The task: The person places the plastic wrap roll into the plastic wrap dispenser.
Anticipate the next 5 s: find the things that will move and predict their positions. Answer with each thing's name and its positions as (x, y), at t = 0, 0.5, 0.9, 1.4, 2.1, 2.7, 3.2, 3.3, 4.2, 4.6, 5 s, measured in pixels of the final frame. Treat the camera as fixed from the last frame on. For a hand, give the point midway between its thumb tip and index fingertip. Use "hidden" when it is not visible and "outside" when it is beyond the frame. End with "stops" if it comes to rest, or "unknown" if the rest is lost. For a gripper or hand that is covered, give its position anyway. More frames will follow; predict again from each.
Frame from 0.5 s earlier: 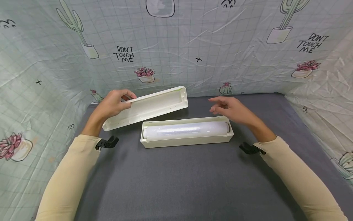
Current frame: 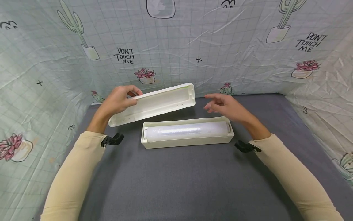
white dispenser lid with green label: (152, 104) (162, 104) (168, 106) (173, 107) (180, 105) (184, 103) (184, 103) (184, 103) (185, 105) (185, 105) (185, 109)
left hand: (137, 98) (148, 98) (155, 99) (161, 100) (156, 101) (140, 104) (141, 104) (141, 104) (142, 108) (143, 108) (144, 111)
right hand: (206, 101) (207, 94) (212, 92) (214, 95) (220, 95) (227, 96) (227, 98) (228, 98) (225, 99) (226, 98) (221, 105)

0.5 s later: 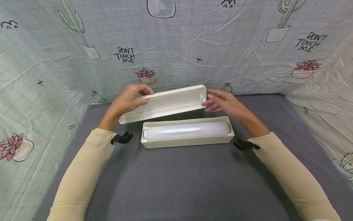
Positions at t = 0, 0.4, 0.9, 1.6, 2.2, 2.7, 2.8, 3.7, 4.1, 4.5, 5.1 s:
white dispenser lid with green label: (162, 104) (168, 105) (174, 107) (180, 104) (185, 102) (184, 102) (184, 102) (185, 105) (185, 105) (185, 109) (185, 113)
left hand: (148, 98) (155, 99) (161, 99) (156, 100) (140, 103) (141, 103) (141, 104) (142, 107) (143, 108) (144, 110) (147, 116)
right hand: (207, 93) (212, 92) (214, 94) (220, 94) (227, 95) (228, 97) (228, 97) (225, 98) (226, 98) (222, 105) (220, 109)

